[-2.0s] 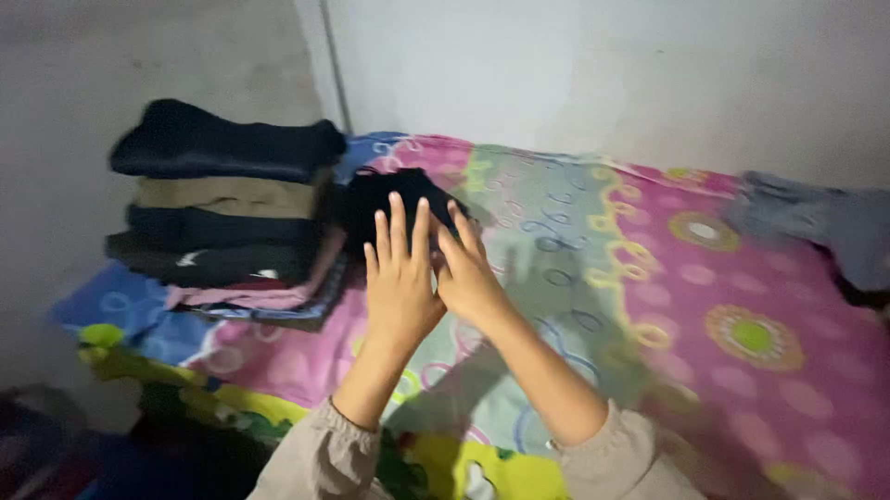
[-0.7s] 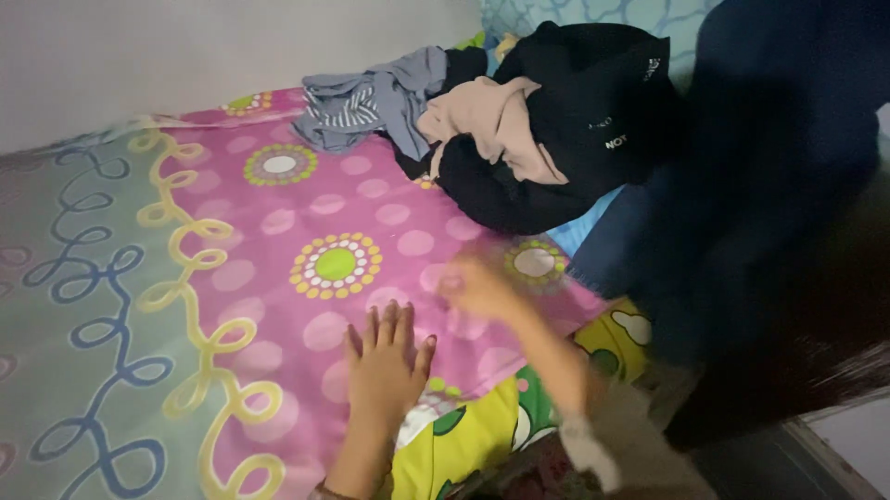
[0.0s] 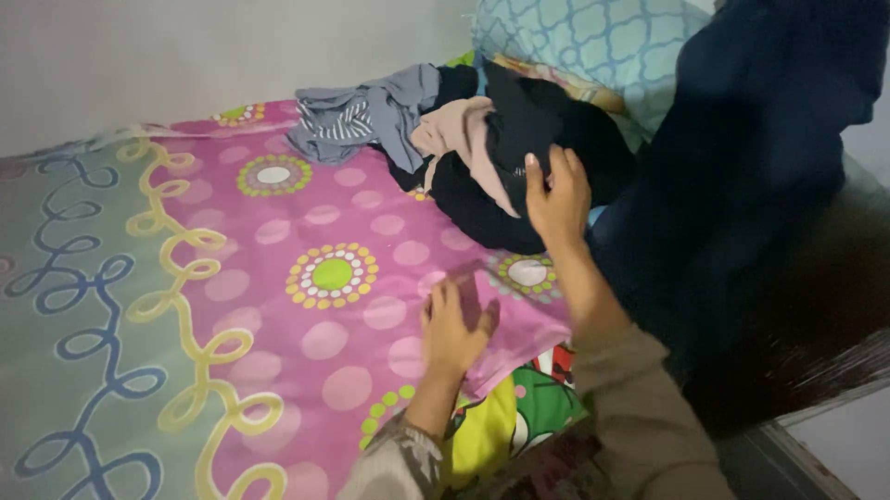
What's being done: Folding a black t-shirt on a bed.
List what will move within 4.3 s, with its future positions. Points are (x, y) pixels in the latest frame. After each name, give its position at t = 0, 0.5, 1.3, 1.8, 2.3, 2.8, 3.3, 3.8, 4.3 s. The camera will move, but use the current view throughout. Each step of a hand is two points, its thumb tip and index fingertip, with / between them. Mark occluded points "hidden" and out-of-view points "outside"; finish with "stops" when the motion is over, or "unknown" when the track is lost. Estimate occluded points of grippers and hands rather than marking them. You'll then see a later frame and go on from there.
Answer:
black t-shirt with white lettering: (545, 132) (396, 198) outside outside outside outside outside outside outside
plain black garment: (480, 211) (480, 211) (480, 211) (480, 211) (413, 288) (382, 191) (212, 300) stops
left hand: (494, 312)/(461, 279) (366, 218)/(332, 157) outside outside outside outside/(2, 484) outside outside outside
right hand: (530, 161)/(552, 147) (428, 233)/(426, 145) (283, 291)/(295, 208) (352, 377)/(336, 280) (389, 295)/(375, 236) (413, 139)/(416, 99) (204, 428)/(200, 388) outside outside

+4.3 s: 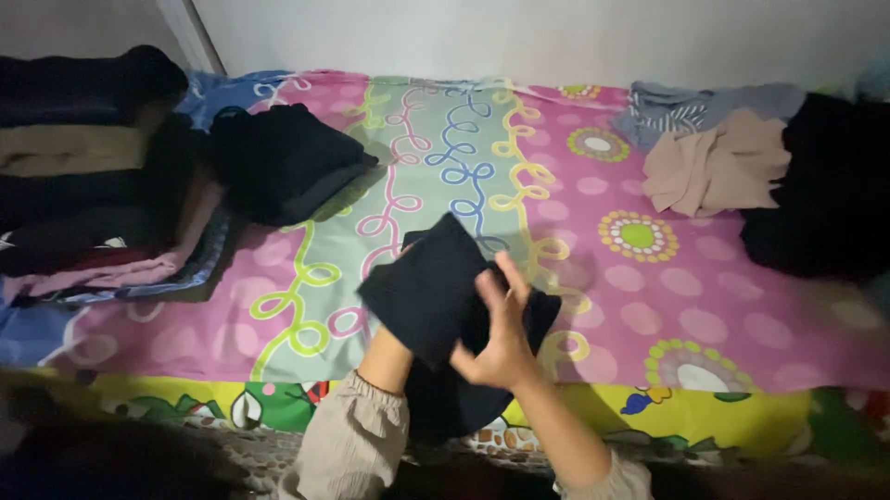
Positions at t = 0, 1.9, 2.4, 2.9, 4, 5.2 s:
black t-shirt with white lettering: (452, 312) (618, 221) (572, 257) (716, 109) (530, 287) (500, 249)
left hand: (474, 277)/(468, 256) (308, 50)/(325, 13) (398, 123)/(396, 93) (436, 2)/outside (506, 415)/(477, 385) (333, 174)/(355, 179)

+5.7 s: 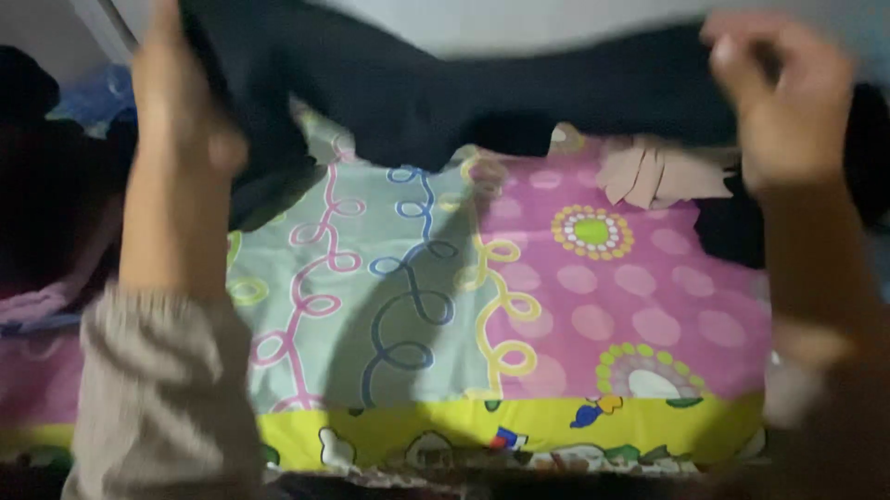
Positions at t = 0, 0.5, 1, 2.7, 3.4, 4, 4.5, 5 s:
black t-shirt with white lettering: (445, 97) (458, 280) (473, 310) (468, 293) (469, 275) stops
left hand: (168, 12)/(217, 23) (356, 406)/(366, 404) (308, 479)/(311, 466) outside (399, 259)/(385, 237) (413, 216)/(399, 194) (445, 228)/(426, 199) (399, 210)/(388, 197)
right hand: (726, 68)/(717, 66) (605, 397)/(600, 368) (673, 428)/(663, 410) (636, 412)/(633, 406) (570, 268)/(586, 245) (529, 223)/(538, 199) (487, 229)/(487, 203) (517, 203)/(519, 198)

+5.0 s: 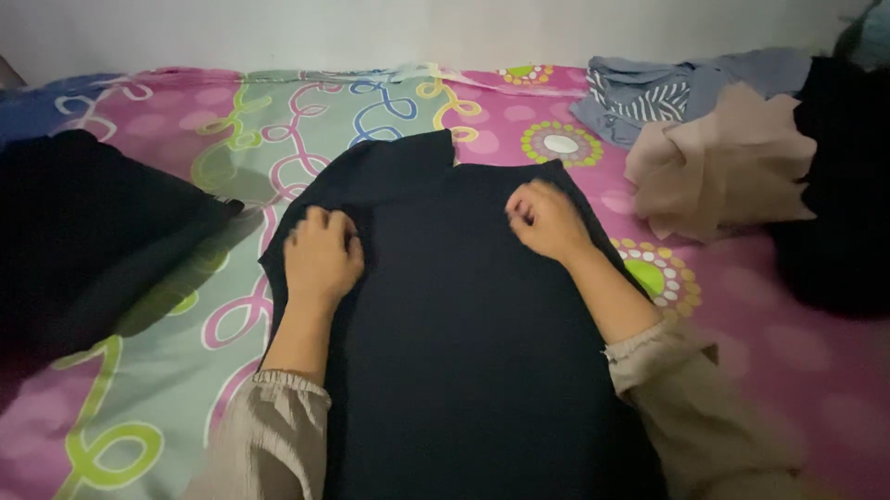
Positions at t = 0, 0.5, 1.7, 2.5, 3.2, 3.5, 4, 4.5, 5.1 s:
left hand: (358, 243)/(343, 225) (357, 242)/(333, 212) (390, 246)/(382, 213) (414, 273)/(402, 235) (312, 283)/(284, 250) (251, 335)/(234, 295) (446, 347)/(406, 298) (335, 366)/(298, 321) (470, 397)/(443, 343)
right hand: (511, 221)/(513, 213) (472, 240)/(463, 225) (460, 237)/(454, 227) (435, 250)/(429, 222) (581, 244)/(595, 214) (642, 277)/(651, 252) (490, 325)/(494, 283) (650, 330)/(663, 290) (490, 411)/(477, 361)

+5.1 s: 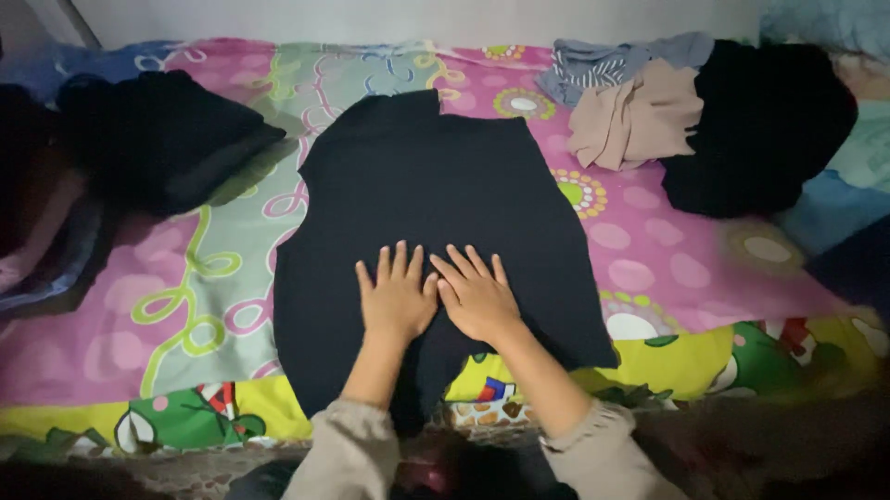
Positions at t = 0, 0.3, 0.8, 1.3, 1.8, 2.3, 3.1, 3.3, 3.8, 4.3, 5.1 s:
black t-shirt with white lettering: (434, 243) (434, 243) (434, 243) (434, 243) (434, 243) (434, 243) (423, 245) (426, 249) (409, 257) (406, 271) (415, 228)
left hand: (431, 273)/(414, 239) (359, 283)/(327, 248) (393, 291)/(374, 255) (445, 318)/(421, 277) (426, 341)/(398, 299) (405, 427)/(379, 355) (338, 430)/(335, 402) (333, 446)/(327, 409) (305, 447)/(303, 409) outside/(272, 464) (303, 333)/(264, 322)
right hand: (445, 281)/(438, 251) (524, 279)/(531, 246) (496, 285)/(495, 261) (451, 324)/(450, 282) (512, 333)/(516, 288) (566, 373)/(565, 322) (356, 426)/(353, 400) (378, 404)/(371, 399) (368, 405)/(357, 388) (454, 440)/(423, 416) (517, 374)/(514, 331)

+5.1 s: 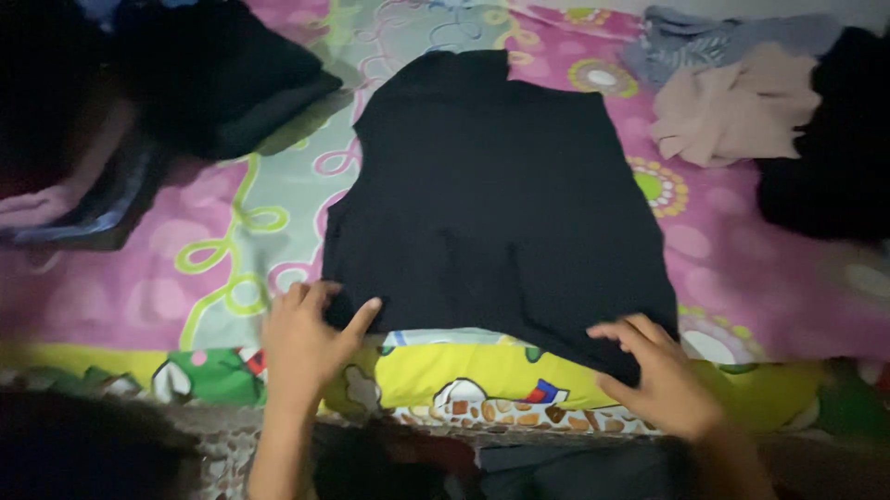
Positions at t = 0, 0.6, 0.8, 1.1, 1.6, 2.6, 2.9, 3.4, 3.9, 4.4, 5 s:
black t-shirt with white lettering: (494, 208) (513, 209) (518, 211) (512, 218) (507, 196) (506, 233) (511, 234) (502, 230) (507, 229) (507, 229) (497, 211)
left hand: (374, 306)/(335, 290) (353, 296)/(350, 297) (388, 293)/(367, 302) (356, 308)/(357, 289) (354, 208)/(339, 183) (380, 247)/(344, 263) (389, 237)/(364, 234) (391, 223)/(367, 217) (454, 271)/(458, 247) (435, 298)/(412, 247) (614, 260)/(603, 233)
right hand: (593, 377)/(591, 330) (682, 361)/(677, 343) (678, 367)/(668, 345) (709, 360)/(692, 337) (678, 240)/(676, 234) (663, 295)/(669, 262) (619, 290)/(629, 271) (627, 275)/(637, 264) (590, 277)/(591, 256) (545, 315)/(546, 269) (666, 268)/(692, 246)

